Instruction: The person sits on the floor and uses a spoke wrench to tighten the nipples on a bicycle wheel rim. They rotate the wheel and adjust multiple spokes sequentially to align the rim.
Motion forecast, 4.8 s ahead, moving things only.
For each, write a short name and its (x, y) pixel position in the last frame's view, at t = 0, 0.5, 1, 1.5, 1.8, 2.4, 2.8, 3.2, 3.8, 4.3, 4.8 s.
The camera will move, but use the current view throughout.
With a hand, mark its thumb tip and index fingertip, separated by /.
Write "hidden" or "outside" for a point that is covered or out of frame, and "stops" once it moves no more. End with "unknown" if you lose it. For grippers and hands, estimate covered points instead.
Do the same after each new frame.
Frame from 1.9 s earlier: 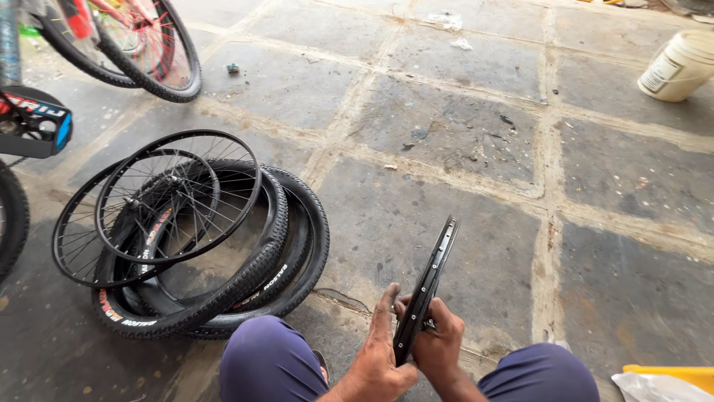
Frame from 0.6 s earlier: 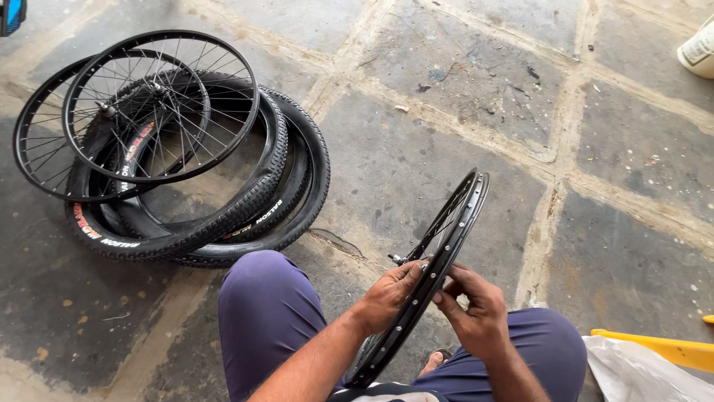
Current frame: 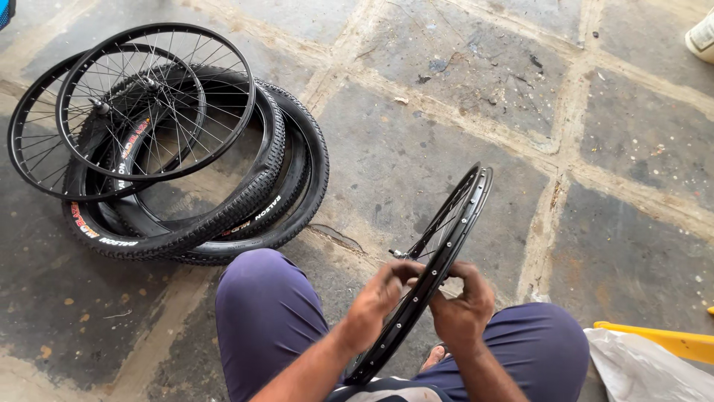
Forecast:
small metal spoke wrench: (432, 267) (435, 271) (437, 274) (439, 274) (437, 275) (433, 279) (453, 247) (424, 266) hidden hidden (431, 265)
left hand: (395, 279)/(422, 270) (427, 278)/(446, 277) (430, 274)/(446, 269) (433, 269)/(455, 283) (420, 264)/(455, 283) (408, 319)/(424, 280) (410, 315)/(413, 259) (406, 308)/(394, 233) (418, 312)/(395, 237) (425, 327)/(408, 246) (453, 339)/(403, 244)
right hand: (418, 281)/(438, 270) (431, 276)/(446, 279) (431, 280)/(445, 263) (445, 303)/(442, 265) (442, 304)/(438, 270) (439, 284)/(449, 280) (456, 256)/(459, 242) (426, 256)/(416, 246) (414, 281)/(414, 256) (448, 292)/(450, 283) (442, 293)/(425, 268)

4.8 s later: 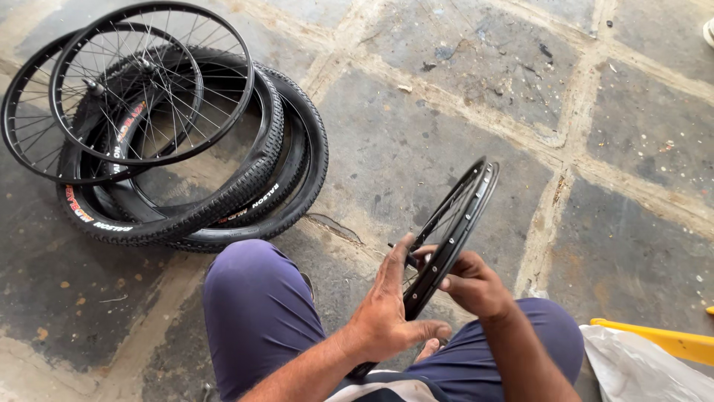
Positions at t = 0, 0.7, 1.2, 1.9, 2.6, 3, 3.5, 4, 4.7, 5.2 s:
small metal spoke wrench: (428, 258) hidden hidden hidden (427, 277) (426, 269) (424, 261) hidden hidden (432, 266)
left hand: (447, 334)/(401, 237) (453, 339)/(409, 237) (445, 326)/(407, 236) (427, 324)/(403, 244) (434, 352)/(406, 260) (429, 351)/(416, 269) (403, 364)/(403, 300) (398, 363)/(398, 304) (406, 364)/(406, 303) (409, 368)/(412, 306)
right hand: (438, 287)/(422, 261) (450, 287)/(432, 261) (418, 257)/(427, 240) (423, 291)/(424, 264) (409, 283)/(434, 282) (432, 293)/(428, 277) (447, 271)/(434, 259) (442, 265)/(421, 248) (435, 279)/(432, 265) (420, 263)/(448, 272)

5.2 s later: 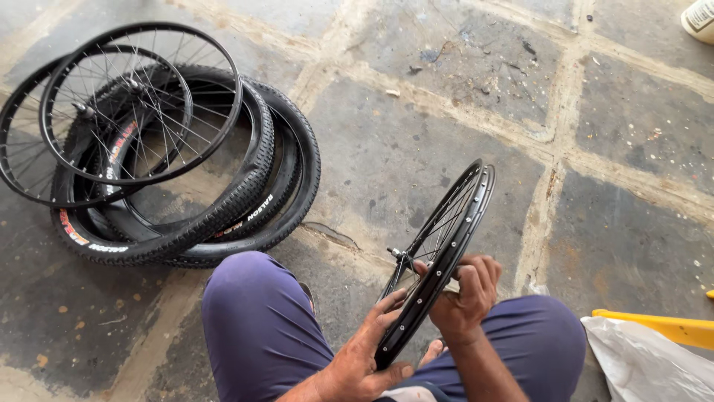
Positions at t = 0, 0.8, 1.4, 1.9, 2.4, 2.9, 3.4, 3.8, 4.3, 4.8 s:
black spoked bicycle wheel: (432, 266) (429, 265) (414, 266) (413, 272) (418, 270) (421, 269) (412, 268) (420, 265) (420, 259) (428, 254)
small metal spoke wrench: (430, 267) (436, 263) (440, 260) hidden hidden hidden (416, 257) (418, 255) (421, 254) (424, 252)
left hand: (412, 372)/(411, 309) (407, 371)/(403, 303) (424, 291)/(416, 242) (416, 295)/(417, 233) (418, 305)/(411, 231) (422, 309)/(411, 229) (402, 252)/(428, 244) (429, 244)/(446, 262) (402, 237)/(437, 255) (424, 249)/(448, 258)
right hand: (417, 265)/(445, 272) (414, 269)/(430, 259) (448, 269)/(449, 252) (438, 246)/(421, 234) (440, 260)/(426, 244) (445, 283)/(421, 245) (411, 258)/(429, 250) (425, 284)/(430, 246) (408, 255)/(434, 267) (429, 278)/(422, 246)

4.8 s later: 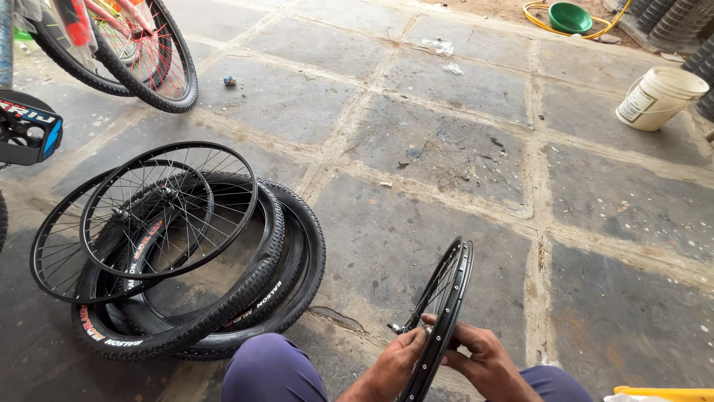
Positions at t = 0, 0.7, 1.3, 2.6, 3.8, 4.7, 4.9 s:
black spoked bicycle wheel: (433, 331) (425, 348) (427, 350) (410, 342) (418, 343) (423, 343) (425, 345)
left hand: (428, 325)/(452, 334) (421, 340)/(445, 344) (403, 323)/(457, 353) (413, 383)/(392, 300) (425, 386)/(392, 302) (426, 393)/(397, 307) (425, 392)/(399, 306)
right hand: (437, 357)/(426, 323) (440, 362)/(447, 343) (435, 355)/(439, 342) (436, 309)/(412, 308) (438, 340)/(417, 318) (427, 326)/(445, 311) (413, 344)/(401, 326)

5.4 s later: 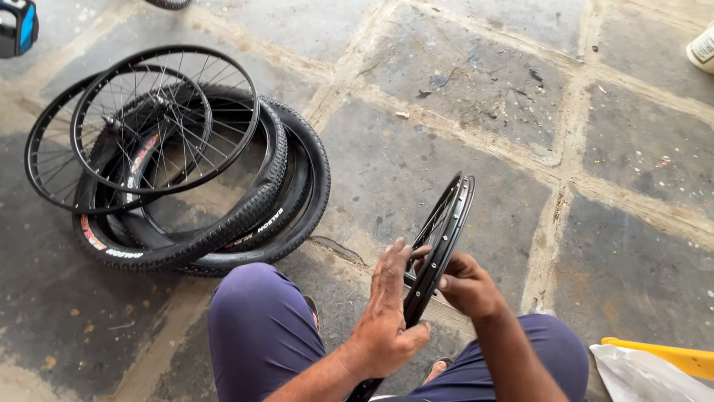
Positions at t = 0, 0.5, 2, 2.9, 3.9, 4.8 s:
left hand: (418, 330)/(404, 247) (423, 331)/(404, 250) (412, 323)/(402, 242) (415, 268)/(433, 278) (431, 274)/(450, 288) (431, 277)/(450, 275)
right hand: (441, 282)/(424, 258) (422, 269)/(436, 268) (437, 269)/(419, 251) (421, 289)/(419, 258) (440, 304)/(436, 269) (435, 293)/(437, 271)

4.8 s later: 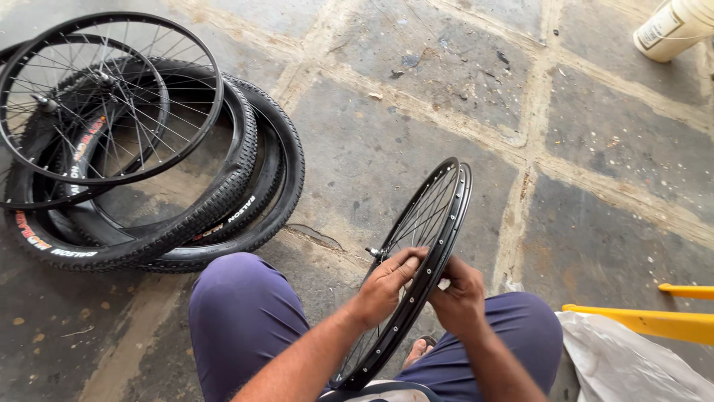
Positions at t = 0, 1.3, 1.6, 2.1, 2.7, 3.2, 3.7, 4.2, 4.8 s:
black spoked bicycle wheel: (407, 271) (405, 272) (402, 269) (387, 268) (390, 262) (396, 260) (399, 264) stops
small metal spoke wrench: hidden (412, 268) (410, 264) (423, 243) hidden hidden hidden hidden hidden
left hand: (411, 260)/(429, 257) (385, 251)/(421, 270) (397, 265)/(414, 254) (391, 298)/(387, 236) (405, 300)/(368, 225) (423, 305)/(372, 228) stops
right hand: (416, 276)/(419, 254) (400, 273)/(418, 274) (415, 273)/(425, 267) (423, 245)/(423, 229) (408, 238)/(390, 223) (402, 261)/(420, 244) (400, 245)/(417, 234) (406, 236)/(393, 218) (394, 246)/(425, 252)

